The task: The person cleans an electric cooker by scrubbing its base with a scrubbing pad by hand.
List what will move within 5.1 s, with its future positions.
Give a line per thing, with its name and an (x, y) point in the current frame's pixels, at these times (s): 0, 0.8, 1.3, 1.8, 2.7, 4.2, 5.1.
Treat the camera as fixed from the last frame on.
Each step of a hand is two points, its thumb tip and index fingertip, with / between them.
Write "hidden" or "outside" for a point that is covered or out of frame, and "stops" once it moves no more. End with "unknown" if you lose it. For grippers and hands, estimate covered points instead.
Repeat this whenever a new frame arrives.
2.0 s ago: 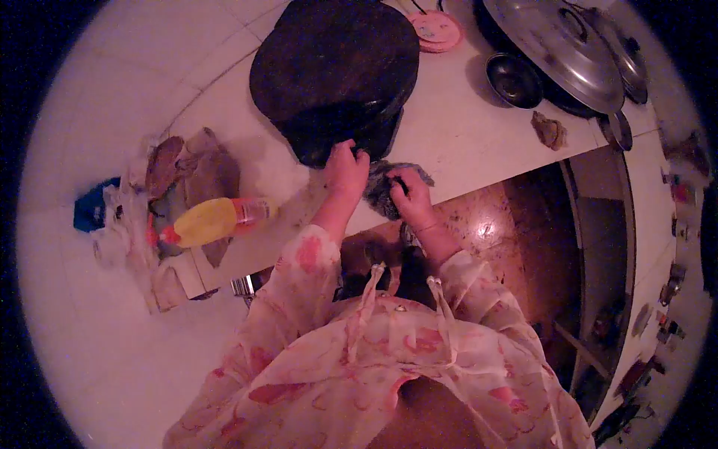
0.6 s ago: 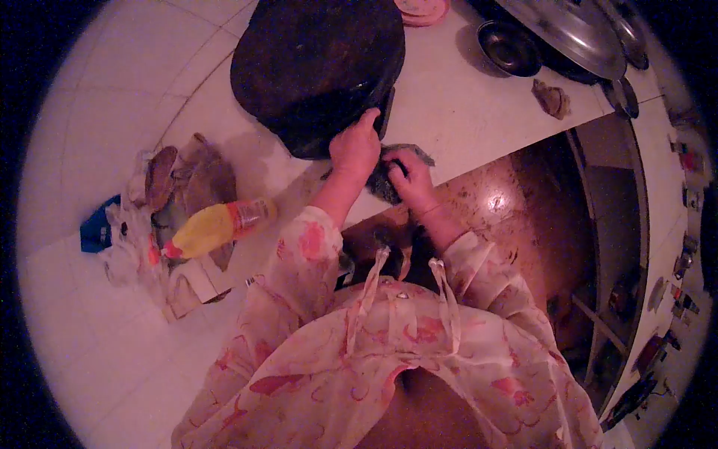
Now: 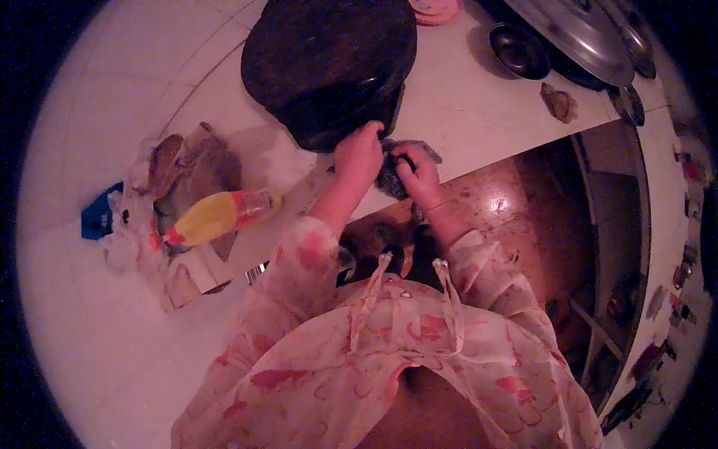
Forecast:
left hand: (373, 139)/(378, 127) (364, 150)/(368, 143) (359, 151)/(366, 142) (344, 153)/(349, 146) (341, 152)/(346, 145) (356, 139)/(350, 122) (356, 138)/(353, 128)

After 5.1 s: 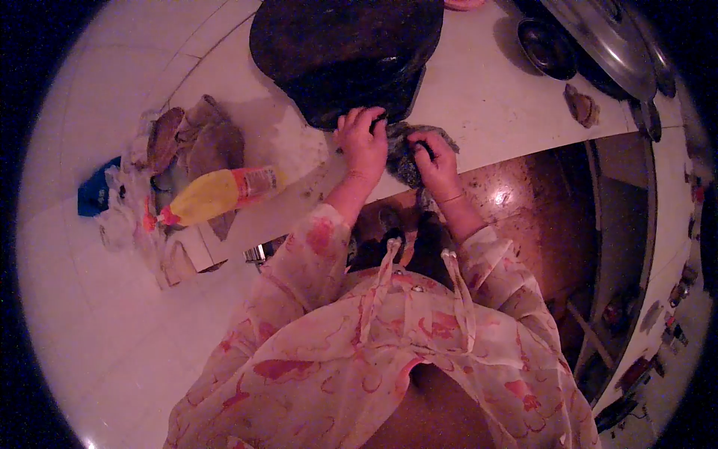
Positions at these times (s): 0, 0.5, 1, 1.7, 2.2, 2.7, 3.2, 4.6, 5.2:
left hand: (384, 123)/(383, 112) (380, 126)/(378, 111) (382, 133)/(388, 112) (376, 124)/(374, 116) (381, 114)/(368, 111) (373, 114)/(366, 110) (372, 116)/(358, 107) (368, 107)/(357, 101) (367, 106)/(357, 102)

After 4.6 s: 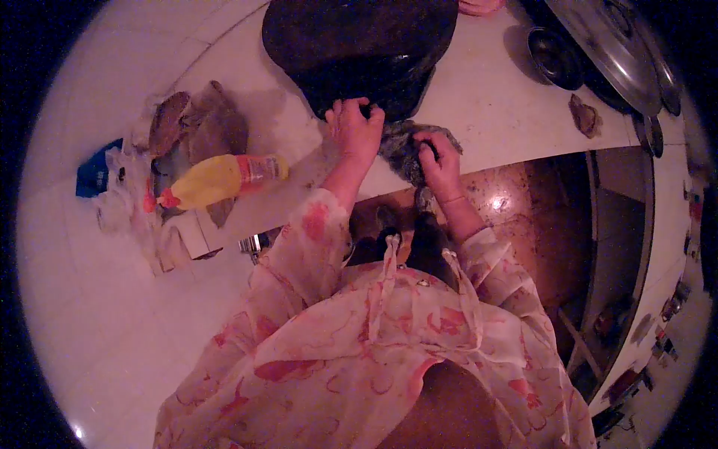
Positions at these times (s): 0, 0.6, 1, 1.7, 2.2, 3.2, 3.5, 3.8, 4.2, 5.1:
left hand: (374, 109)/(363, 103) (373, 108)/(364, 104) (372, 109)/(364, 103) (370, 108)/(360, 103) (369, 109)/(357, 106) (370, 123)/(368, 107) (372, 123)/(368, 109) (371, 117)/(371, 107) (368, 118)/(372, 108) (359, 121)/(354, 114)

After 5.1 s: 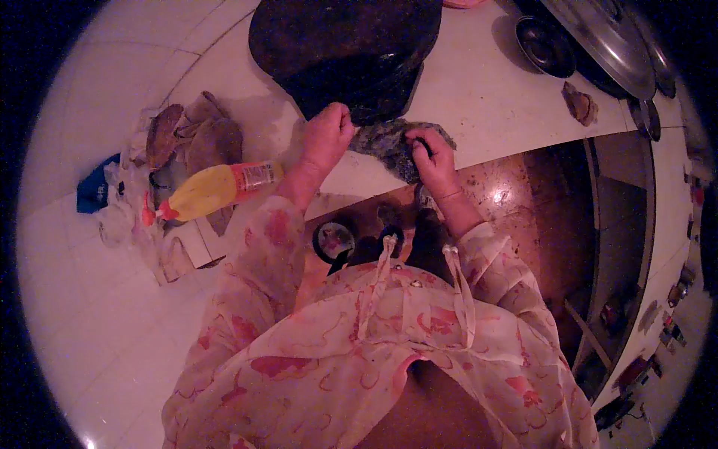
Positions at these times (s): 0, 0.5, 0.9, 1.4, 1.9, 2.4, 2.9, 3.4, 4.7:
dark steel wool scrubbing pad: (412, 161) (415, 163) (417, 164) (415, 162) (415, 163) (407, 163) (420, 171) (457, 175) (455, 175)
left hand: (351, 120)/(346, 113) (340, 118)/(337, 113) (359, 115)/(357, 106) (351, 120)/(348, 114) (338, 126)/(334, 120) (387, 148)/(393, 141) (380, 163)/(384, 161) (370, 135)/(367, 113) (341, 117)/(322, 111)
right hand: (419, 143)/(412, 135) (420, 147)/(415, 136) (421, 147)/(416, 137) (421, 145)/(414, 136) (420, 147)/(415, 137) (413, 145)/(411, 136) (421, 148)/(420, 139) (463, 150)/(461, 144) (462, 152)/(461, 146)

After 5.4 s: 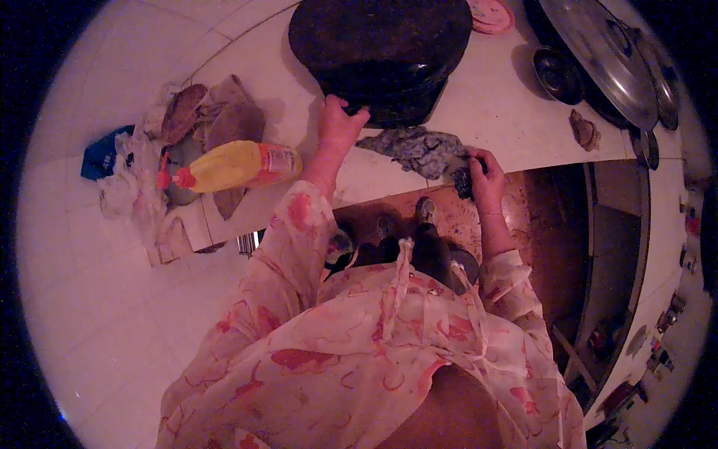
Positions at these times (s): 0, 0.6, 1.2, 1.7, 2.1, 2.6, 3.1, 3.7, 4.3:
dark steel wool scrubbing pad: (463, 181) (463, 181) (463, 181) (444, 164) (435, 158) (396, 147) stops
right hand: (474, 160)/(472, 152) (474, 161)/(473, 153) (472, 159)/(471, 152) (450, 143)/(452, 135) (441, 142)/(444, 126) (400, 137)/(394, 107) (399, 134)/(396, 110) (402, 134)/(403, 108) (403, 134)/(404, 108)

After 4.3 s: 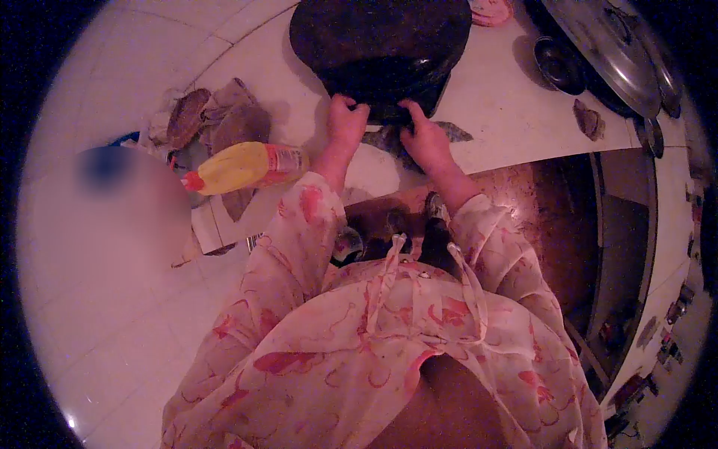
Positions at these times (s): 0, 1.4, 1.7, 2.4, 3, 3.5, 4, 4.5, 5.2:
left hand: (366, 107)/(352, 102) (355, 120)/(358, 104) (354, 119)/(356, 105) (356, 111)/(349, 105) (356, 113)/(351, 110) (355, 115)/(347, 115) (347, 114)/(345, 107) (347, 121)/(349, 111) (362, 123)/(362, 107)

